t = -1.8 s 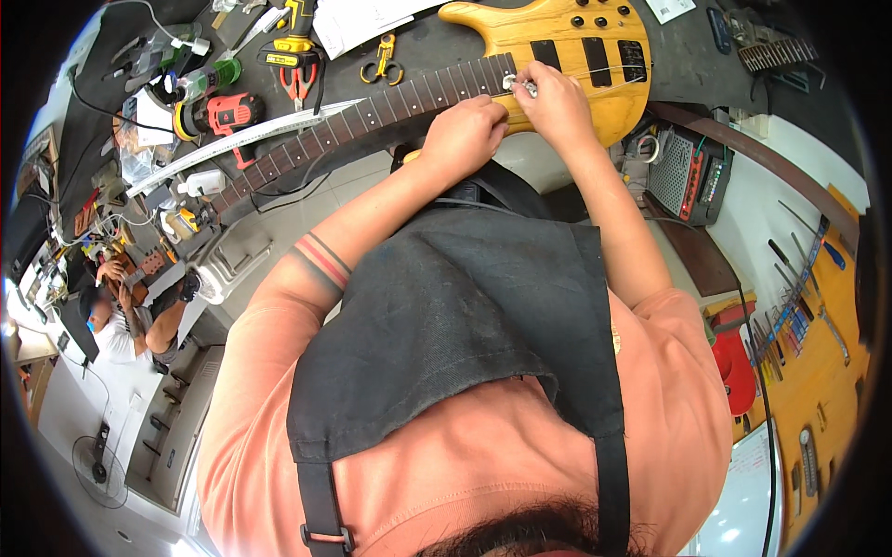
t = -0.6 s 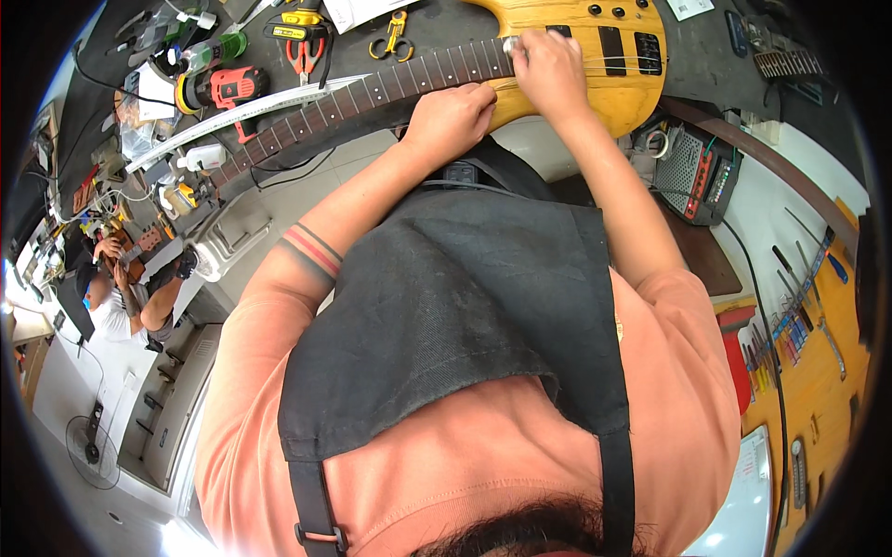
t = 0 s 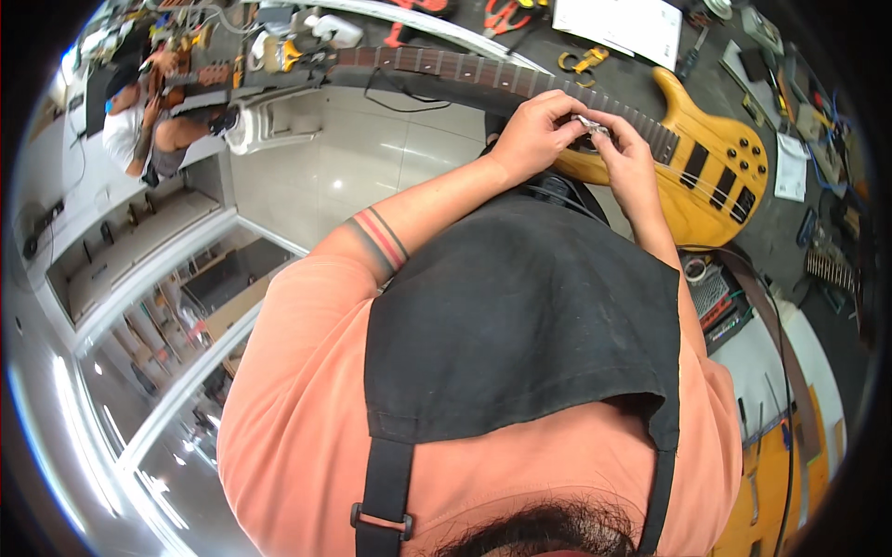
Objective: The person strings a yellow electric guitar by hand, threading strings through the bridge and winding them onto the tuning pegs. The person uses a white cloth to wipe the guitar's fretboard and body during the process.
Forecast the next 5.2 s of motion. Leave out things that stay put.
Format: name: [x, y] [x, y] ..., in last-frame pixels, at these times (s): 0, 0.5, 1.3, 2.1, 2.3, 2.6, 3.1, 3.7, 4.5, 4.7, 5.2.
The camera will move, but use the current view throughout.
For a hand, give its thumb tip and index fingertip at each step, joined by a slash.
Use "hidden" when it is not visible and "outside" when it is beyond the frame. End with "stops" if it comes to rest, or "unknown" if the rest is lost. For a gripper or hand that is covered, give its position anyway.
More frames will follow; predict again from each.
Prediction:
small white cloth: [591, 127] [501, 121] [422, 71] hidden hidden hidden hidden hidden [362, 73] [381, 76] [433, 86]
left hand: [583, 128]/[586, 107] [491, 133]/[498, 115] [418, 72]/[422, 64] [370, 24]/[369, 20] [372, 42]/[372, 38] [401, 66]/[402, 63] [405, 48]/[403, 42] [385, 49]/[385, 44] [362, 74]/[362, 71] [362, 49]/[361, 47] [428, 85]/[430, 81]
right hand: [596, 132]/[588, 116] [509, 116]/[505, 103] [477, 102]/[485, 91] [456, 103]/[475, 88] [456, 102]/[474, 85] [455, 101]/[473, 86] [454, 100]/[473, 86] [453, 99]/[474, 82] [454, 103]/[476, 82] [456, 103]/[475, 82] [455, 102]/[465, 85]

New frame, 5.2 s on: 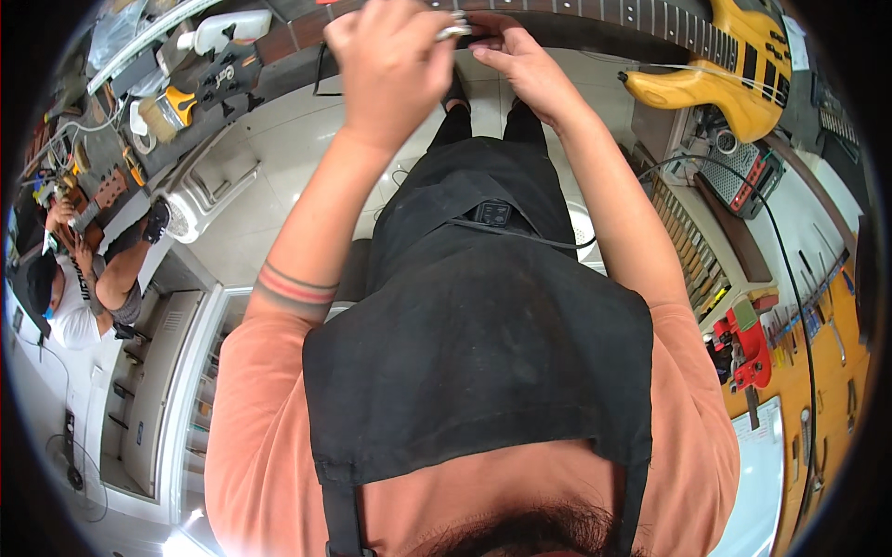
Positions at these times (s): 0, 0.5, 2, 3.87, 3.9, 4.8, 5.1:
small white cloth: [456, 31] hidden [500, 17] [567, 104] [575, 103] hidden hidden
left hand: [445, 32]/[450, 24] [522, 0]/outside [493, 27]/[487, 17] [568, 105]/[559, 87] [576, 100]/[568, 82] outside [599, 19]/[597, 22]
right hand: [472, 47]/[465, 21] [521, 25]/[514, 10] [537, 36]/[523, 31] [591, 110]/[587, 98] [595, 111]/[591, 100] [630, 116]/[622, 101] [629, 117]/[622, 99]

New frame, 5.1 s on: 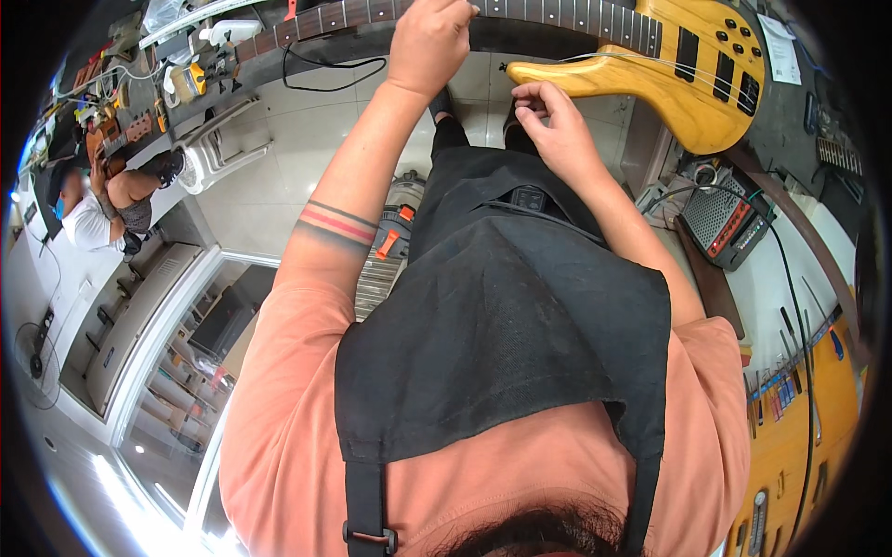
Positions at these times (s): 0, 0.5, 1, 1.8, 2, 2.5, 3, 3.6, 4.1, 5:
left hand: [471, 16]/[464, 19] [506, 99]/[507, 92] outside [496, 90]/[497, 85] [498, 94]/[499, 89] [514, 105]/[516, 92] [526, 25]/[530, 19] [521, 58]/[523, 55] [391, 134]/[393, 127] [322, 101]/[326, 99]
right hand: [521, 109]/[518, 93] [518, 103]/[515, 83] [519, 105]/[516, 84] [518, 105]/[515, 81] [518, 104]/[515, 81] [523, 91]/[519, 83] [561, 88]/[553, 77] [556, 77]/[552, 65] [484, 30]/[479, 24] unknown

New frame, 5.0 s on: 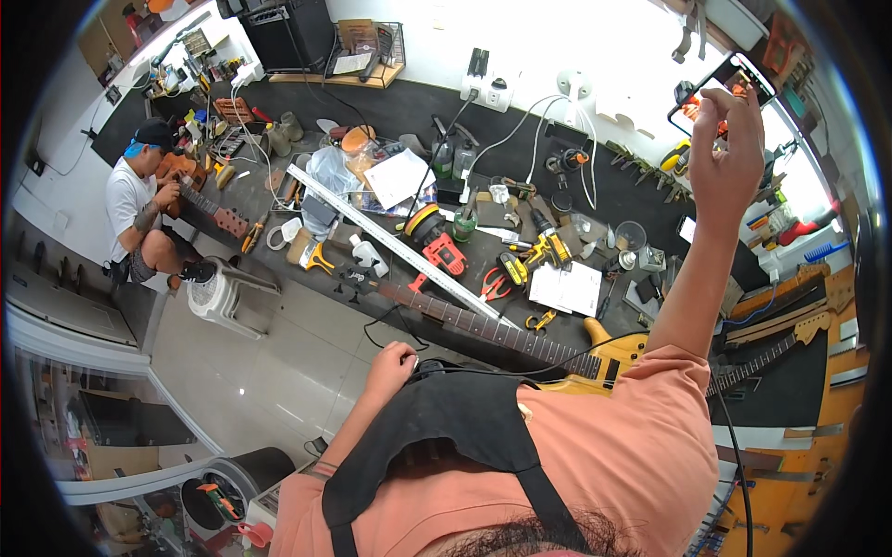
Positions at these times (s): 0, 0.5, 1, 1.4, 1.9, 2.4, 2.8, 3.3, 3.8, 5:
small white cloth: hidden hidden hidden [420, 341] [418, 393] [500, 414] [538, 392] [422, 334] [415, 304] [431, 317]
left hand: [414, 358]/[414, 357] [411, 354]/[410, 353] [416, 352]/[414, 352] [413, 342]/[416, 334] [411, 382]/[412, 386] [497, 414]/[499, 411] [542, 401]/[542, 389] [425, 338]/[421, 331] [413, 305]/[413, 301] [423, 318]/[429, 314]
right hand: [709, 103]/[705, 95] [714, 116]/[708, 113] [722, 122]/[717, 116] [431, 333]/[427, 311] [422, 402]/[421, 393] [508, 415]/[502, 405] [544, 387]/[539, 384] [484, 361]/[478, 361] [477, 333]/[471, 337] [478, 332]/[472, 341]

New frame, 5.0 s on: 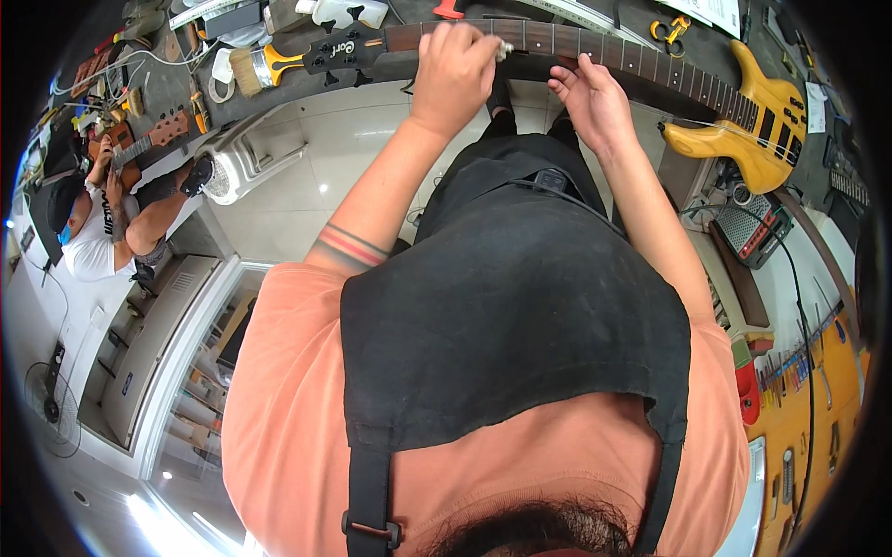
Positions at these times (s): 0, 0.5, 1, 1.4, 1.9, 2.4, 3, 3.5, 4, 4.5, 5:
small white cloth: [503, 49] [529, 24] [549, 80] [560, 31] [559, 97] [583, 63] [575, 89] [543, 107] [515, 123] [520, 122] [525, 120]
left hand: [491, 53]/[498, 46] [527, 25]/[523, 18] [539, 77]/[547, 71] [554, 31]/[555, 25] [558, 90]/[555, 81] [577, 72]/[581, 63] [563, 95]/[567, 89] [535, 126]/[537, 120] [509, 127]/[510, 121] [486, 129]/[487, 122] [478, 115]/[478, 107]
right hand: [586, 53]/[581, 67] [574, 73]/[586, 74] [575, 81]/[566, 61] [576, 80]/[563, 56] [569, 90]/[555, 84] [595, 77]/[581, 71] [607, 76]/[592, 68] [539, 71]/[541, 32] [601, 43]/[610, 4] [431, 63]/[425, 7] [414, 77]/[396, 33]

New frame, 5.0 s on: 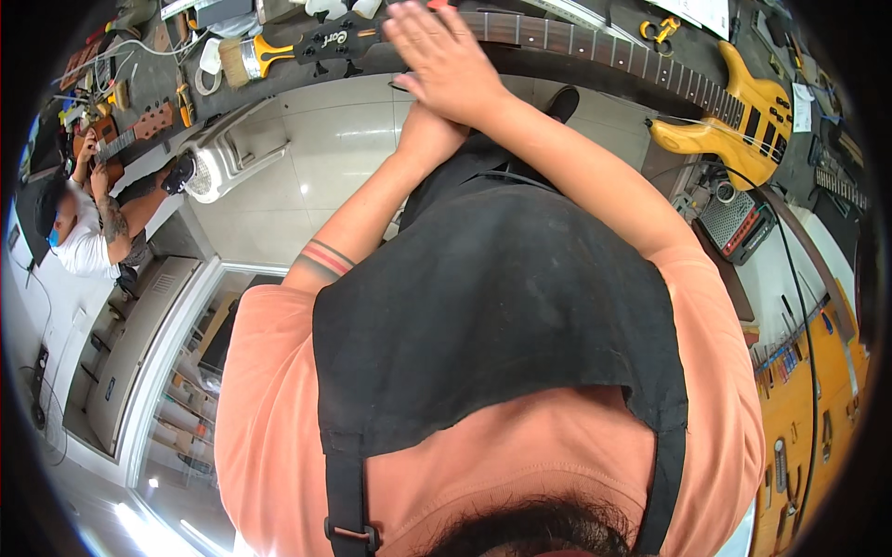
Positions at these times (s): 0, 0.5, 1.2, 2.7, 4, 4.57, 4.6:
small white cloth: [513, 115] [518, 113] [718, 143] [686, 189] hidden hidden hidden
white paper sheet: [712, 13] [712, 13] [712, 13] [712, 13] outside outside outside
left hand: [466, 111]/[466, 102] [515, 119]/[514, 113] [713, 147]/[722, 138] [572, 69]/[570, 25] [517, 187]/[512, 172] [567, 225]/[555, 209] [577, 209]/[564, 192]
right hand: [404, 71]/[387, 26] [676, 80]/[701, 60] [716, 139]/[701, 124] [692, 184]/[681, 171] [691, 14]/outside outside outside

